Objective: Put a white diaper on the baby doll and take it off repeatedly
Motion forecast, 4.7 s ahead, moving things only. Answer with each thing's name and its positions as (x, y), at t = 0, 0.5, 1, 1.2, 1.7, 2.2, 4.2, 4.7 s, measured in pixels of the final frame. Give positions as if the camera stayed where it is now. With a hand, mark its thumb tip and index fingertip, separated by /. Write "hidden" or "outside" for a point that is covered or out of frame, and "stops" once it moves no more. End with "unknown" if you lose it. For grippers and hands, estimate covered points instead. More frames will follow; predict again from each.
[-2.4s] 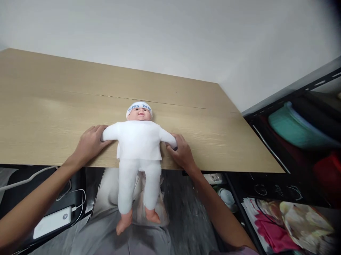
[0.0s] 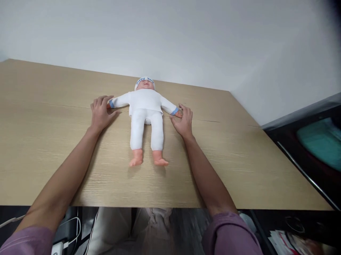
baby doll in white clothes: (145, 110) (146, 111) (146, 111) (146, 111) (146, 111) (146, 111) (147, 101) (146, 102)
white diaper: (155, 228) (155, 228) (155, 222) (160, 251) (144, 210) (143, 220) (146, 144) (146, 141)
left hand: (121, 110)/(113, 98) outside unknown
right hand: (172, 116)/(178, 105) (182, 232)/(180, 238) (166, 232)/(162, 224) outside/(178, 247) (154, 233)/(155, 212) (148, 210)/(151, 193) (133, 127)/(137, 116) (150, 129)/(152, 120)

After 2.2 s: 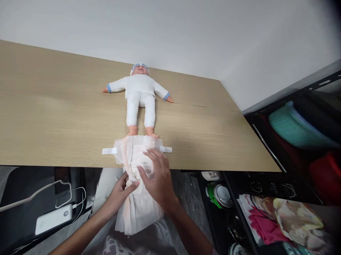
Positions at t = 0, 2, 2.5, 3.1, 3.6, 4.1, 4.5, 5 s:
baby doll in white clothes: (140, 94) (141, 82) (140, 84) (139, 92) (139, 94) (138, 107) stops
white diaper: (137, 181) (141, 127) (140, 122) (139, 121) (139, 121) (140, 119) (142, 98) (139, 108)
left hand: (141, 179)/(138, 173) (159, 94)/(160, 82) (155, 100)/(156, 88) (127, 125)/(132, 117) (118, 125)/(131, 124) (131, 127)/(132, 124) (134, 85)/(129, 91) (130, 92)/(124, 103)
right hand: (141, 165)/(143, 154) (129, 111)/(133, 101) (144, 110)/(146, 103) (158, 124)/(150, 120) (158, 127)/(150, 124) (151, 131)/(147, 125) (153, 91)/(151, 96) (150, 95)/(147, 100)

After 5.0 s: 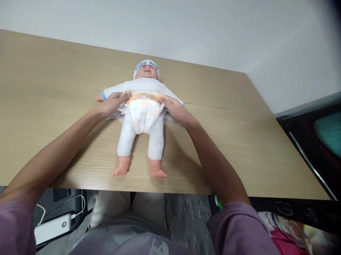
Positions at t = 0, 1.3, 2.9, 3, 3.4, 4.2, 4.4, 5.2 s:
white diaper: (145, 112) (142, 118) (138, 117) (138, 117) (140, 119) (140, 118) (140, 118) (143, 115)
left hand: (134, 92)/(125, 105) (162, 118)/(164, 99) (117, 118)/(106, 120) unknown
right hand: (159, 95)/(154, 100) (163, 100)/(167, 109) (125, 110)/(126, 95) (124, 111)/(126, 92) (127, 101)/(128, 86) (145, 118)/(138, 114) (142, 157)/(141, 158) (144, 132)/(147, 131)

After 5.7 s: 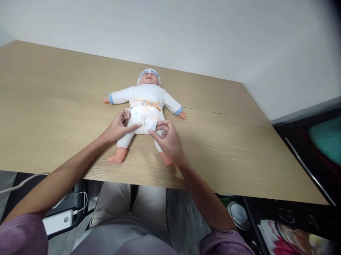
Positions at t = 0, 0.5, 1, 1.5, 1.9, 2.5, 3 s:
baby doll in white clothes: (146, 106) (146, 106) (146, 106) (146, 106) (146, 106) (152, 114) outside
white diaper: (144, 118) (145, 120) (144, 120) (145, 120) (145, 119) (153, 124) outside
left hand: (141, 126)/(129, 120) (141, 126)/(135, 123) (140, 125)/(131, 127) (137, 121)/(130, 120) (126, 119)/(123, 115) (134, 107)/(127, 97) outside/(107, 247)
right hand: (150, 130)/(158, 126) (148, 130)/(151, 133) (148, 129)/(153, 134) (150, 130)/(154, 132) (164, 136)/(161, 132) (168, 104)/(170, 101) (175, 216)/(159, 204)

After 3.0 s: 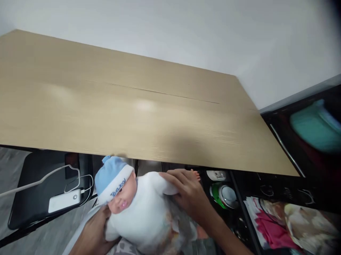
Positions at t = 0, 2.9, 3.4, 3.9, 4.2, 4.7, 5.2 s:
baby doll in white clothes: (149, 216) (143, 216) (143, 211) (139, 212) (140, 213) (135, 213) (151, 214)
white diaper: (173, 230) (151, 183) stops
left hand: (116, 225)/(116, 210) (160, 226)/(171, 218) (161, 227)/(171, 215) (161, 232)/(171, 218) (163, 240)/(174, 226) (107, 216)/(102, 207) (111, 208)/(107, 190)
right hand: (173, 181)/(160, 172) (165, 184)/(158, 180) (158, 170)/(161, 166) unknown

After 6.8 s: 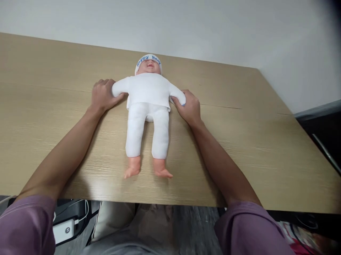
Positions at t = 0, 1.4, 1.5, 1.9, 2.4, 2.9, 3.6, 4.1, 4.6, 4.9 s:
baby doll in white clothes: (149, 103) (146, 93) (146, 93) (146, 93) (146, 93) (146, 93) (146, 93) (146, 93) (147, 91) (152, 78)
white diaper: (155, 225) (155, 225) (155, 225) (155, 225) (158, 234) outside (149, 220) (145, 197) (146, 204) (146, 143)
left hand: (126, 92)/(115, 90) (110, 96)/(105, 93) (120, 129)/(112, 113) (145, 232)/(145, 223) (160, 239)/(156, 219) outside (139, 253)/(139, 218) (139, 148)/(163, 147) (168, 138)/(182, 133) (178, 105)/(193, 85)
right hand: (173, 97)/(177, 94) (182, 117)/(192, 98) (185, 143)/(194, 128) (181, 219)/(184, 212) (165, 237)/(163, 220) outside (137, 194)/(142, 169) (136, 192)/(136, 168) (135, 175)/(137, 154) (134, 124)/(137, 110)

